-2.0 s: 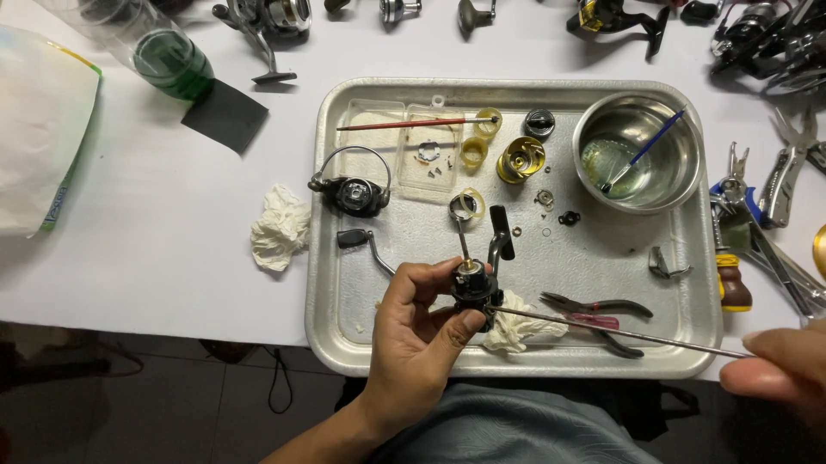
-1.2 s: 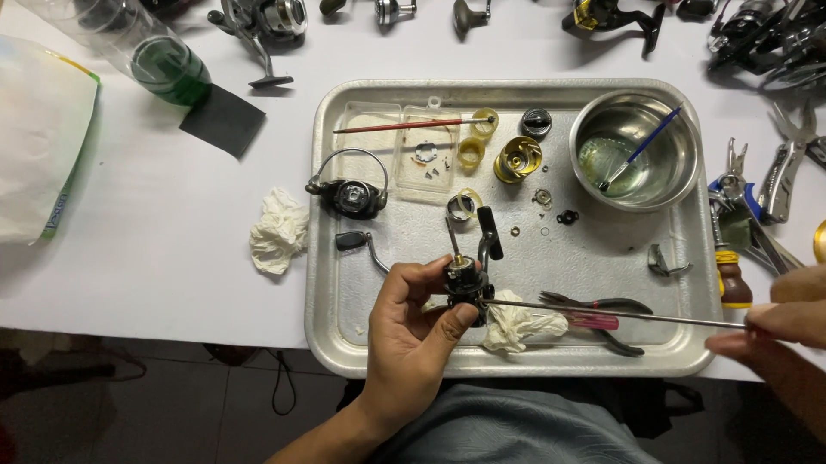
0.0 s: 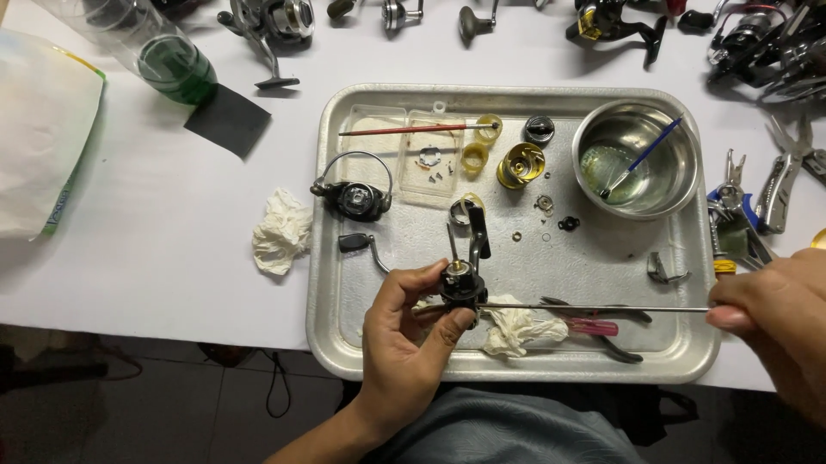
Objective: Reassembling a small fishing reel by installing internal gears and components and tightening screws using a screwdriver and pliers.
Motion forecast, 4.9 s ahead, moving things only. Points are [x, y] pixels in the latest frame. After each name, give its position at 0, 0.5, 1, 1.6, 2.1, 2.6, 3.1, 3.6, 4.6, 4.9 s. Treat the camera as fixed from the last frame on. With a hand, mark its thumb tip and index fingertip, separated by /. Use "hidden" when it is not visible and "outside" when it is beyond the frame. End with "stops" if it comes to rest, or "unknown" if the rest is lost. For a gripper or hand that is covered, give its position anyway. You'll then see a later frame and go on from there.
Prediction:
black fishing reel body: [462, 286] [454, 280] [450, 279] [456, 271] [460, 271] [467, 279] [445, 281] [459, 289] [455, 291] [379, 266]
long screwdriver with clear and red handle: [665, 309] [629, 321] [596, 321] [583, 308] [576, 308] [586, 330] [636, 286] [655, 300] [659, 307] [616, 266]
left hand: [468, 316]/[446, 275] [459, 311]/[436, 271] [454, 312]/[433, 273] [461, 300]/[442, 261] [465, 301]/[448, 258] [475, 311]/[453, 270] [418, 279]/[435, 236] [436, 285]/[454, 253] [431, 284]/[439, 258] [359, 277]/[354, 238]
right hand: [710, 321]/[713, 291] [668, 345]/[656, 318] [635, 343]/[603, 329] [648, 334]/[585, 299] [626, 331]/[578, 311] [615, 342]/[579, 337] [696, 314]/[646, 276] [710, 318]/[690, 286] [717, 317]/[693, 288] [682, 291]/[658, 276]

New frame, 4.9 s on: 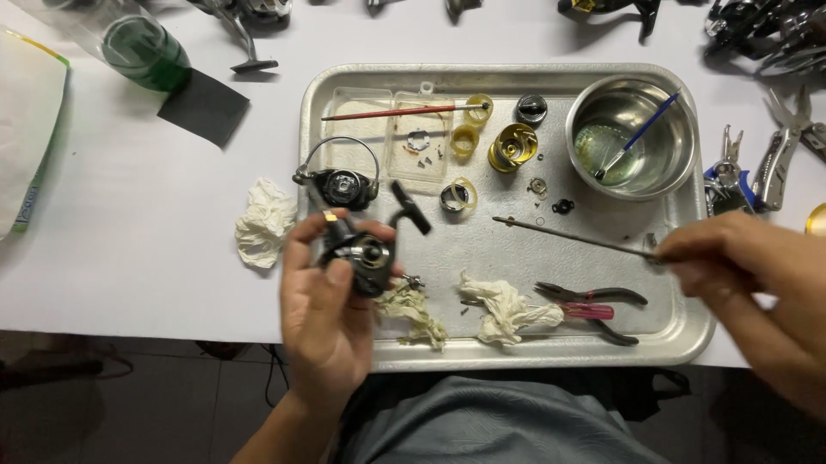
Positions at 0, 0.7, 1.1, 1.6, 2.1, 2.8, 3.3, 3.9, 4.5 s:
black fishing reel body: [365, 255] [172, 281] [210, 266] [409, 269] [476, 296] [481, 309] [491, 320] [493, 307] [485, 296]
long screwdriver with clear and red handle: [613, 247] [446, 299] [450, 292] [626, 190] [602, 230] [590, 233] [607, 229] [604, 231] [602, 217]
left hand: [343, 268]/[338, 226] [139, 319]/[103, 269] [181, 302]/[152, 245] [382, 292]/[380, 237] [448, 315]/[452, 256] [463, 337]/[465, 273] [477, 352]/[477, 292] [470, 331]/[472, 268] [460, 321]/[460, 259]
right hand: [680, 272]/[656, 258] [462, 306]/[463, 302] [475, 305]/[471, 298] [571, 274]/[554, 264] [516, 315]/[514, 303] [508, 315]/[508, 303] [519, 327]/[526, 318] [517, 317]/[516, 297] [517, 301]/[518, 283]

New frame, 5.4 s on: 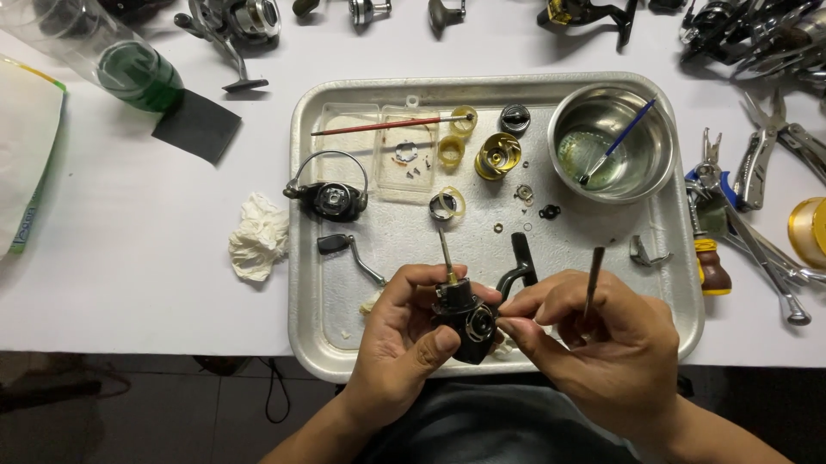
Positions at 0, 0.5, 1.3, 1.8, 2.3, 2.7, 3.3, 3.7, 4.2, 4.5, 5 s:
black fishing reel body: [470, 318] [472, 311] [467, 297] [462, 293] [468, 295] [452, 304] [445, 314] [449, 314] [453, 312] [458, 314] [462, 317]
long screwdriver with clear and red handle: [590, 294] [562, 310] [521, 290] [508, 279] [508, 293] [543, 243] [625, 273] [620, 277] [643, 293] [655, 291] [652, 285]
left hand: [451, 334]/[456, 286] [453, 312]/[461, 278] [446, 289]/[454, 283] [438, 283]/[462, 280] [442, 282]/[463, 274] [421, 283]/[447, 279] [414, 297]/[439, 278] [418, 297]/[443, 279] [433, 299]/[442, 279] [439, 304]/[446, 278] [444, 307]/[450, 278]
right hand: [506, 325]/[549, 329] [507, 319]/[545, 326] [507, 304]/[555, 296] [499, 302]/[550, 287] [521, 302]/[546, 291] [599, 273]/[569, 254] [679, 266]/[658, 244] [670, 261]/[649, 250] [709, 302]/[687, 274] [713, 303]/[708, 294] [709, 289]/[702, 260]

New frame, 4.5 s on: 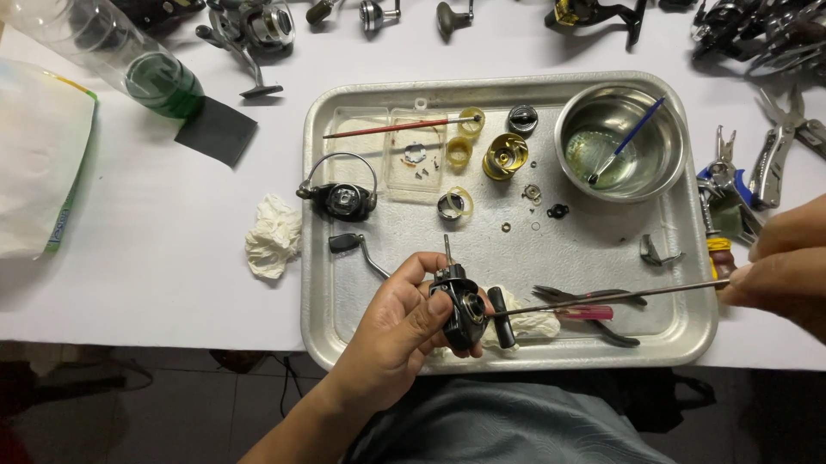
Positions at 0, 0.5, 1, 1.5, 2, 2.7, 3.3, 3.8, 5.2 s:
black fishing reel body: [463, 311] [468, 313] [465, 312] [446, 278] [448, 277] [452, 277] [454, 280] [444, 278] [464, 283]
long screwdriver with clear and red handle: [665, 290] [662, 284] [660, 277] [646, 277] [649, 278] [656, 274] [654, 267] [605, 216] [553, 197]
left hand: [444, 300]/[453, 276] [450, 303]/[457, 275] [449, 307]/[454, 274] [434, 282]/[434, 248] [439, 281]/[437, 241] [444, 286]/[443, 242] [442, 284]/[444, 245] [427, 295]/[424, 251] [452, 307]/[439, 255]
right hand: [724, 302]/[719, 293] [721, 288]/[713, 259] [705, 272]/[706, 269] [695, 293]/[699, 255] [695, 298]/[705, 269] [715, 286]/[714, 249] [709, 282]/[705, 234] [663, 245]/[631, 247] [555, 258]/[523, 263]

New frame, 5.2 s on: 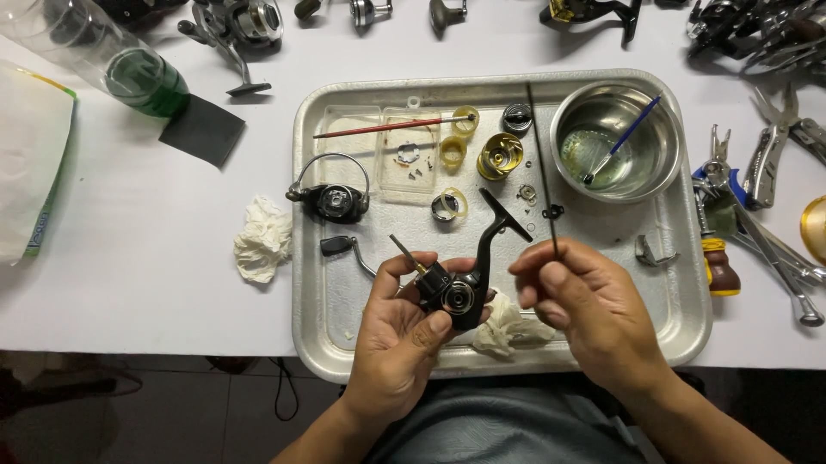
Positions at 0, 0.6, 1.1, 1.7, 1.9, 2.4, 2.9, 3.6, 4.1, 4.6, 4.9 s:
black fishing reel body: [457, 293] [361, 273] [418, 280] [436, 298] [436, 296] [440, 296] [443, 294] [465, 307] [467, 309] [472, 308] [473, 297]
long screwdriver with clear and red handle: [549, 206] [575, 268] [526, 265] stops
crumpled white tissue: [506, 327] [506, 327] [506, 327] [493, 334] [498, 337] [488, 332] [490, 343] stops
left hand: [445, 318]/[432, 263] [347, 296]/[326, 249] [407, 300]/[386, 256] [422, 317]/[412, 267] [421, 313]/[412, 262] [429, 317]/[419, 262] [433, 315]/[423, 262] [458, 332]/[448, 278] [464, 334]/[453, 286] [466, 337]/[457, 294] [468, 325]/[455, 284]
right hand: [550, 266]/[517, 270] [603, 282]/[590, 269] [499, 305]/[497, 300] [471, 305]/[492, 310] [482, 308]/[495, 314] [490, 302]/[495, 299] [497, 320]/[500, 316] [494, 320]/[518, 312] [492, 326]/[515, 305] [496, 325]/[524, 306] [497, 310]/[529, 294]

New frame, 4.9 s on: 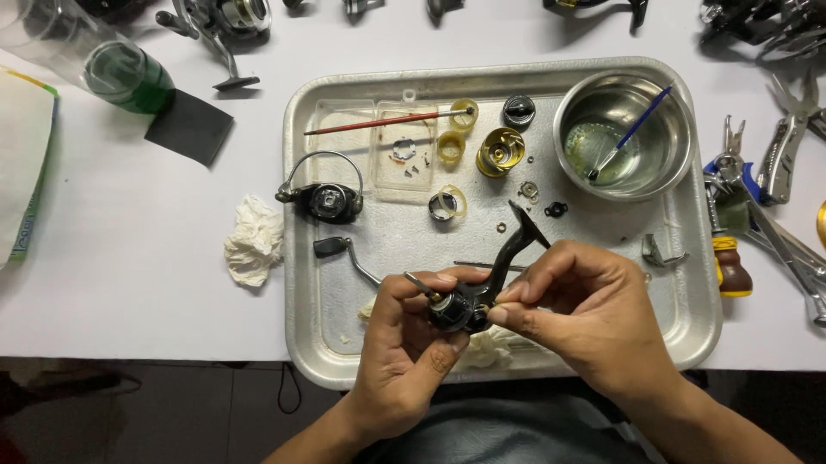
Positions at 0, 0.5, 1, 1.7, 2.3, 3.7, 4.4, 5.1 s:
black fishing reel body: [467, 307] [460, 285] [463, 279] [448, 276] [442, 268] [450, 268] [455, 274] [456, 276]
small pink-handled screwdriver: hidden hidden hidden [572, 313] [572, 313] [623, 282] [595, 271] [591, 274]
left hand: [463, 335]/[448, 294] [455, 311]/[438, 263] [453, 299]/[439, 251] [439, 297]/[420, 254] [436, 291]/[413, 245] [447, 291]/[434, 231] [453, 299]/[432, 252] [455, 300]/[433, 252]
right hand: [494, 318]/[528, 301] [483, 298]/[489, 280] [496, 297]/[497, 272] [629, 244]/[629, 237] [608, 279]/[614, 269] [670, 301]/[651, 270] [630, 285]/[616, 256] [620, 287]/[612, 258]

